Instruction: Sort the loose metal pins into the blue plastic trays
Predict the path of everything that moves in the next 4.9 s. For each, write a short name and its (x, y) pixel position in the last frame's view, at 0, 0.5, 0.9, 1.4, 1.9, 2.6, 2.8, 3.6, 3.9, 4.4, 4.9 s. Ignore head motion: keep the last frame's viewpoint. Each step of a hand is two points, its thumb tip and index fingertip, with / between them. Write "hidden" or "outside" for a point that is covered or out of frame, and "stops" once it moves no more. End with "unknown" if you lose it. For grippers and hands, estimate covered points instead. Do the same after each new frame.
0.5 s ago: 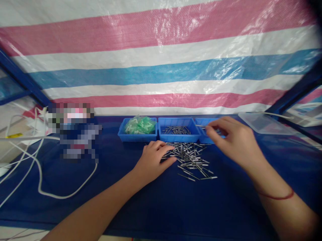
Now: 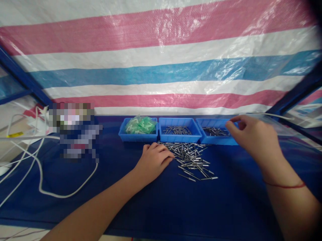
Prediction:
thin metal pin: hidden hidden (173, 150) (175, 151) (176, 151) (187, 135) (225, 123) hidden hidden hidden hidden
thin metal pin: hidden hidden hidden hidden hidden hidden hidden (171, 147) (175, 148) (177, 150) (182, 143)
left hand: (173, 158)/(174, 160) (171, 155)/(172, 156) (173, 152)/(173, 151) (175, 154)/(177, 154) (177, 156)/(180, 156) (175, 155)/(172, 145) (176, 164)/(176, 153) (170, 149)/(171, 151) (173, 152)/(174, 153) (175, 154)/(175, 155) (175, 154)/(175, 148)
right hand: (228, 123)/(229, 125) (179, 152)/(177, 154) (177, 151)/(178, 155) (179, 151)/(181, 153) (179, 151)/(180, 154) (193, 138)/(193, 141) (228, 126)/(231, 129) (181, 155)/(178, 151) (180, 150)/(178, 151) (181, 150)/(177, 151) (192, 144)/(190, 147)

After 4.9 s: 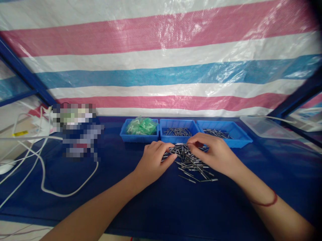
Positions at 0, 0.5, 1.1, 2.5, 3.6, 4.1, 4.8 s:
thin metal pin: (183, 144) (235, 131) hidden hidden hidden hidden hidden
left hand: (175, 156)/(175, 149) (173, 160)/(171, 161) (171, 163)/(166, 162) (177, 158)/(175, 160) (170, 159)/(171, 152) (169, 156)/(167, 154) (171, 158)/(169, 155)
right hand: (192, 145)/(190, 148) (236, 132)/(242, 137) (200, 138)/(200, 141) (180, 152)/(181, 154) (223, 127)/(226, 128) (184, 149)/(182, 150) (180, 154)/(179, 157)

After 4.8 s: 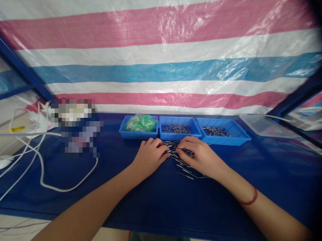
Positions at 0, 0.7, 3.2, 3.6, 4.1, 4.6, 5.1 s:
pile of loose metal pins: (182, 160) (182, 160) (182, 160) (182, 160) (186, 157) (184, 149) (181, 161)
left hand: (170, 155)/(168, 152) (171, 149)/(172, 150) unknown
right hand: (179, 151)/(177, 154) (176, 150)/(175, 151) (198, 132)/(193, 131) (190, 148)/(195, 142) (189, 178)/(191, 148) (178, 163)/(179, 162) (185, 155)/(187, 155)

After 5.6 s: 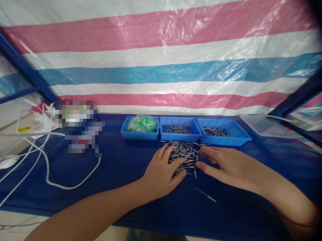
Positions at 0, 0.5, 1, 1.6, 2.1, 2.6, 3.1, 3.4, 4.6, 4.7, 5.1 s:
thin metal pin: (206, 195) (207, 193) (180, 154) (171, 146) (173, 146) (191, 128) hidden hidden hidden hidden hidden
left hand: (184, 174)/(186, 161) (186, 178)/(185, 159) (183, 163)/(185, 156) (173, 153)/(173, 154) (170, 150)/(170, 149) (172, 153)/(174, 151) (185, 177)/(188, 168) (182, 169)/(182, 168) (172, 151)/(172, 146) (171, 148)/(169, 144) (170, 145)/(168, 139)
right hand: (199, 167)/(203, 163) (200, 185)/(202, 185) (185, 156)/(183, 158) (173, 149)/(174, 150) (179, 148)/(178, 149) (198, 134)/(195, 138) (204, 128)/(203, 129) (191, 137)/(190, 139) (176, 150)/(175, 149) (176, 149)/(175, 148) (172, 152)/(171, 151)

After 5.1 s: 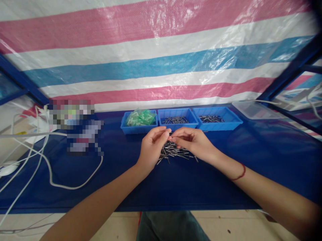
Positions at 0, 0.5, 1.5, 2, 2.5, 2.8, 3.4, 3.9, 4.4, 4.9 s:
thin metal pin: (171, 135) (171, 135) (202, 108) hidden hidden hidden hidden hidden hidden hidden
thin metal pin: hidden hidden hidden hidden hidden hidden (172, 134) (174, 135) (175, 135) (193, 116)
left hand: (170, 133)/(167, 129) (169, 134)/(171, 133) (179, 151)/(178, 143) (176, 152)/(176, 150) (176, 151)/(175, 151) (173, 144)/(173, 145) (170, 138)/(171, 139) (175, 141)/(176, 142) (174, 141)/(174, 142) (176, 146)/(176, 140)
right hand: (172, 140)/(171, 140) (171, 141)/(170, 141) (202, 111)/(202, 113) (207, 113)/(206, 112) (184, 130)/(181, 131) (178, 135)/(178, 136) (176, 135)/(177, 136) (176, 137)/(177, 139) (177, 136)/(176, 137) (198, 118)/(197, 119)

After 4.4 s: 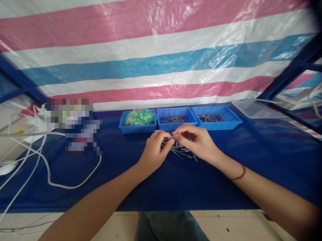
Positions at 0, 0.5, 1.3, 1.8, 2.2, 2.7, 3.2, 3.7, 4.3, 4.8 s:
thin metal pin: (173, 135) (191, 116) hidden hidden hidden hidden hidden hidden hidden hidden
thin metal pin: hidden hidden hidden hidden hidden hidden (173, 134) (173, 135) (173, 135) (179, 129)
left hand: (172, 141)/(172, 142) (174, 146)/(174, 139) (175, 154)/(174, 150) (176, 152)/(177, 147) (177, 152)/(176, 152) (176, 151)/(175, 151) (172, 141)/(173, 140) (172, 140)/(174, 140) (172, 140)/(172, 140) (175, 144)/(173, 136)
right hand: (175, 136)/(174, 137) (196, 118)/(195, 119) (196, 116)/(196, 120) (182, 131)/(181, 135) (181, 133)/(181, 137) (179, 135)/(180, 139) (176, 139)/(173, 139) (176, 136)/(176, 137) (177, 136)/(176, 138) (186, 131)/(184, 132)

